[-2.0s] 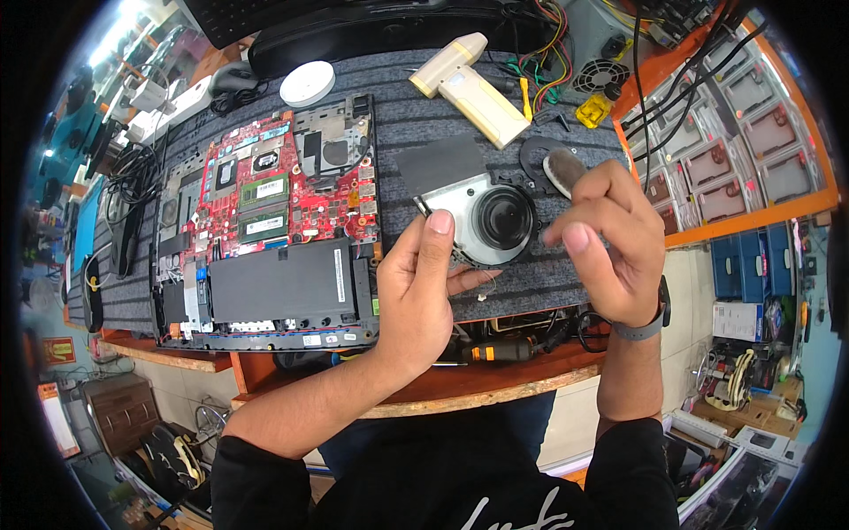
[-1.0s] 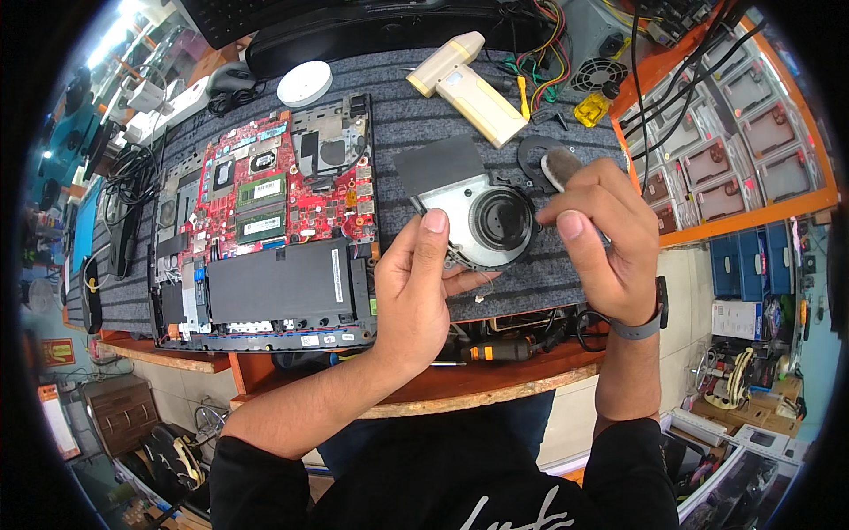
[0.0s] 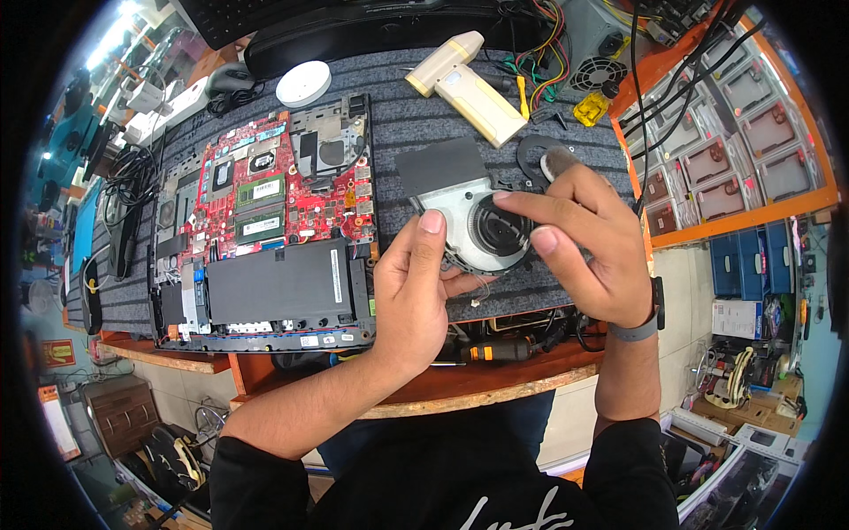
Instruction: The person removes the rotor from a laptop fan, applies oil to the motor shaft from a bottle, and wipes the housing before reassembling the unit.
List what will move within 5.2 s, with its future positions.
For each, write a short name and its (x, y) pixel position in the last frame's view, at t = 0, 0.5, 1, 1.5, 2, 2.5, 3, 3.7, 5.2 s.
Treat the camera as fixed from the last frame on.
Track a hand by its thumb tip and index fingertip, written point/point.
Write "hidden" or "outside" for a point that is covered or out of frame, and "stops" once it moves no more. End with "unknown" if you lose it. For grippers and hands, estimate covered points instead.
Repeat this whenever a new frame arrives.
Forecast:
right hand: (541, 232)/(550, 235) (596, 216)/(586, 251) (554, 224)/(548, 224) (544, 233)/(536, 224) (546, 221)/(559, 202) (518, 252)/(520, 219) (541, 233)/(542, 222) (538, 239)/(536, 229) (526, 242)/(528, 227)

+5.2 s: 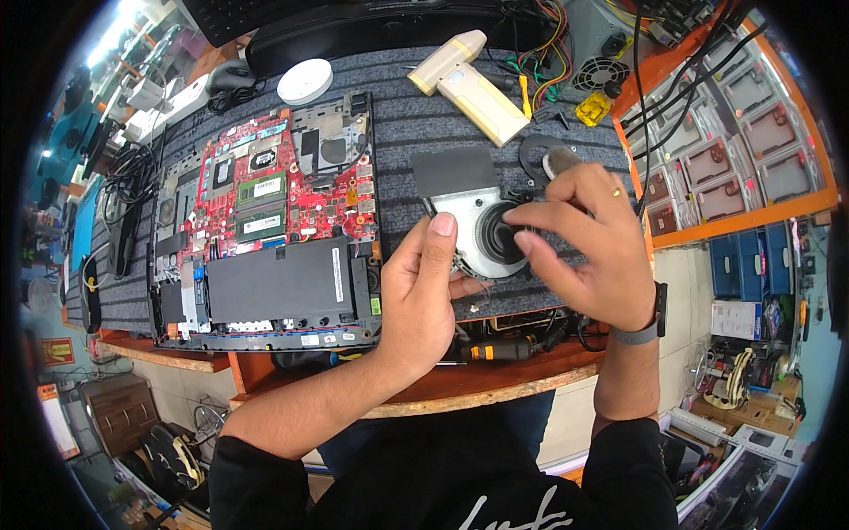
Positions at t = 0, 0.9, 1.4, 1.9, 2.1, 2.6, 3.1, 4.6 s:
silver and black laptop fan: (480, 225) (481, 227) (483, 223) (511, 238) (514, 239) (516, 236) (534, 246) (514, 273)
left hand: (439, 218)/(475, 217) (439, 219)/(471, 215) (454, 219)/(482, 218) (490, 235)/(507, 242) (495, 236)/(511, 239) (492, 231)/(514, 233) (499, 241)/(526, 236) (471, 240)/(553, 237)
right hand: (528, 242)/(530, 226) (543, 304)/(546, 293) (542, 260)/(539, 222) (541, 313)/(550, 320) (556, 282)/(554, 266) (570, 299)/(561, 314) (565, 272)/(569, 225) (529, 299)/(541, 271)

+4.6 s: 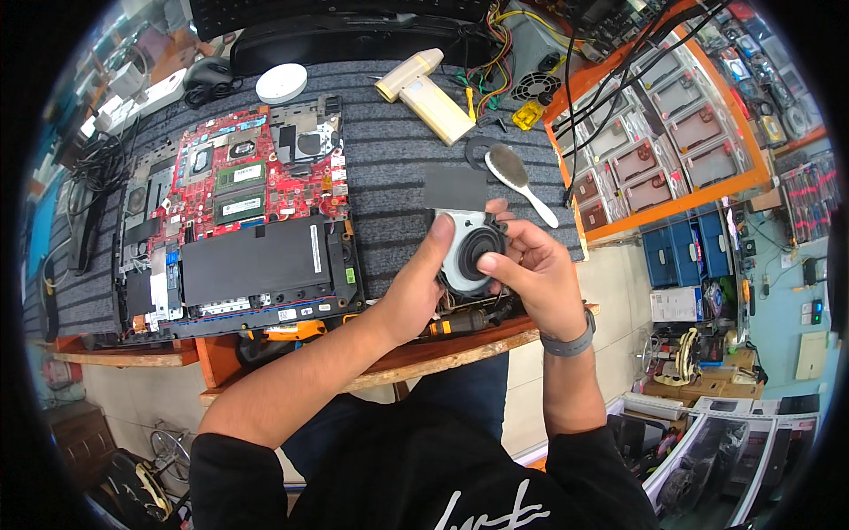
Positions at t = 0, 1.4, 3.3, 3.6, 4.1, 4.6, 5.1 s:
silver and black laptop fan: (468, 238) (456, 237) (458, 238) (461, 245) (479, 244) (483, 264) (460, 277)
left hand: (436, 207)/(498, 209) (414, 191)/(494, 212) (415, 193)/(498, 212) (422, 198)/(499, 219) (449, 210)/(487, 216) (470, 267)/(469, 246) (443, 289)/(424, 245)
right hand: (482, 261)/(490, 240) (545, 275)/(520, 278) (548, 287)/(516, 282) (525, 317)/(496, 326) (506, 262)/(504, 234) (501, 282)/(508, 259) (488, 275)/(490, 250)

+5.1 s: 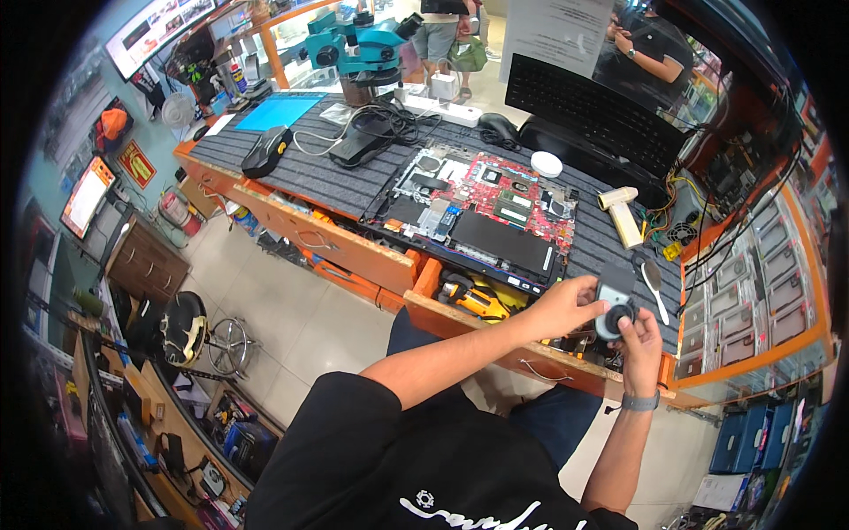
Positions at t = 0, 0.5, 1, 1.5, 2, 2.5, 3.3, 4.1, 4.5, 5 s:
silver and black laptop fan: (614, 307) (620, 289) (626, 282) stops
white-handled brush: (654, 286) (654, 286) (655, 282) (660, 283) (661, 263) (659, 254) (688, 302) (685, 330) (653, 326) (655, 307)
metal fan cover plate with round hole: (641, 266) (641, 266) (641, 266) (641, 266) (641, 266) (653, 275) (664, 313) (668, 323) (641, 301) (648, 305)
left hand: (605, 309)/(600, 288) (455, 320)/(465, 298) (387, 281)/(404, 281) (430, 282)/(444, 280) (544, 335)/(547, 333) (570, 340)/(573, 339) (646, 315)/(644, 316) (653, 325)/(649, 324) (630, 264)/(661, 291) (659, 285)/(657, 316)
right hand: (626, 319)/(630, 310) (633, 291)/(646, 286) (656, 295)/(663, 289) (668, 296)/(671, 296) (646, 277)/(662, 272) (642, 278)/(655, 269) (670, 319)/(666, 325) (674, 341)/(673, 336) (659, 346)/(660, 343) (675, 314)/(679, 308)

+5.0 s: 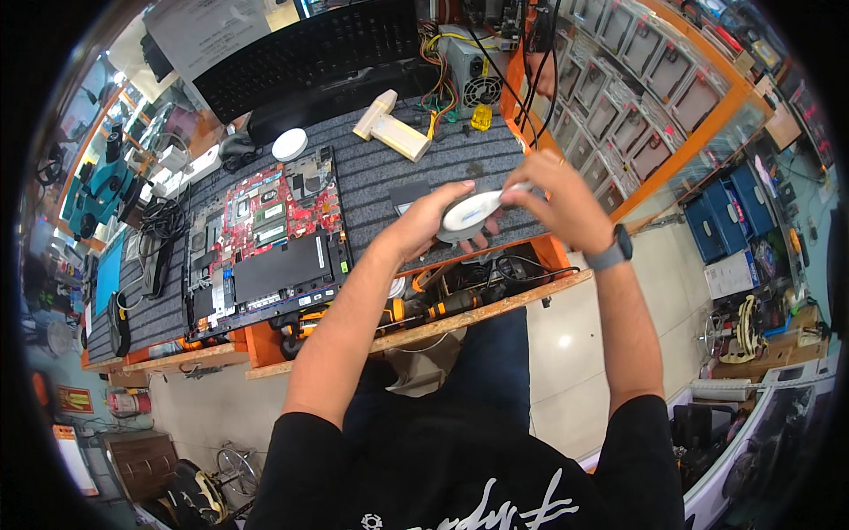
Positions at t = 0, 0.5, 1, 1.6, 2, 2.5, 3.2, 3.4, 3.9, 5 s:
white-handled brush: (480, 208) (485, 191) (482, 201) (472, 206) (451, 192) (449, 216) (451, 185) (439, 202) (448, 205) (407, 199)
metal fan cover plate with round hole: (460, 219) (452, 197) (449, 191) (446, 200) (435, 183) (436, 196) (439, 217) (430, 188) (427, 193) (396, 181)
left hand: (468, 178)/(498, 209) (456, 161)/(484, 192) (443, 153)/(484, 176) (455, 167)/(482, 199) (441, 153)/(483, 186) (441, 162)/(481, 193) (426, 166)/(472, 192) (401, 156)/(455, 165) (401, 157)/(450, 156) (369, 160)/(414, 151)
right hand: (512, 197)/(513, 187) (509, 190)/(513, 182) (509, 200)/(513, 195) (503, 185)/(504, 175) (485, 172)/(486, 164) (477, 204)/(480, 195) (479, 190)/(487, 177) (473, 201)/(482, 178) (461, 226)/(468, 184) (425, 237)/(420, 204)

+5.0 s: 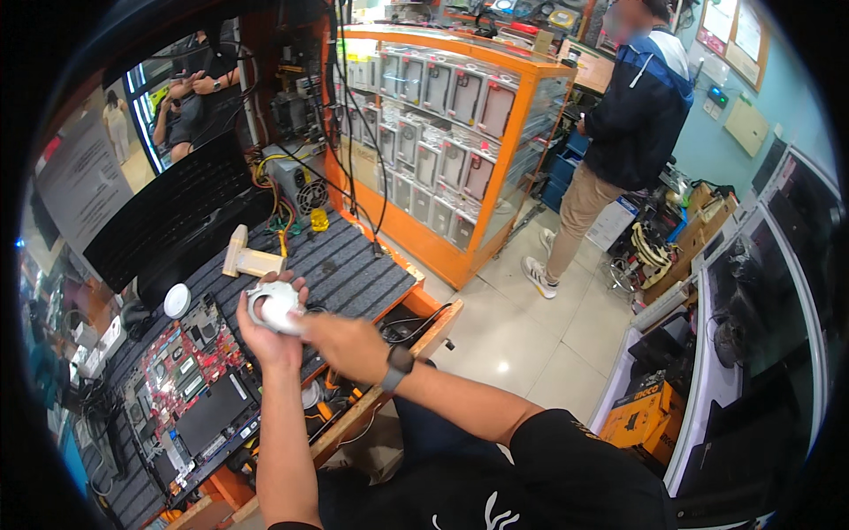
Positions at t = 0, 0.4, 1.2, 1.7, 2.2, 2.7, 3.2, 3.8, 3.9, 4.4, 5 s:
white-handled brush: (284, 315) (283, 324) (304, 282) (319, 262) (310, 251) (307, 247) (302, 266) (312, 248) (297, 275) (297, 280) (313, 254)
metal fan cover plate with round hole: (269, 303) (273, 303) (297, 284) (313, 272) (308, 258) (307, 255) (303, 257) (300, 259) (297, 261) (283, 269) (290, 264)
left hand: (243, 294)/(274, 272) (245, 293)/(277, 268) (271, 270)/(297, 247) (282, 258)/(308, 244) (281, 252)/(305, 235) (280, 256)/(305, 239) (281, 255)/(303, 243) (269, 257)/(296, 240) (268, 257)/(295, 241) stops
right hand: (312, 340)/(296, 315) (307, 345)/(294, 323) (322, 296)/(314, 274) (335, 273)/(332, 268) (320, 266)/(319, 245) (316, 266)/(319, 244) (314, 286)/(313, 264) (323, 274)/(323, 249) (311, 294)/(307, 267) (312, 300)/(311, 277) (324, 273)/(325, 248)

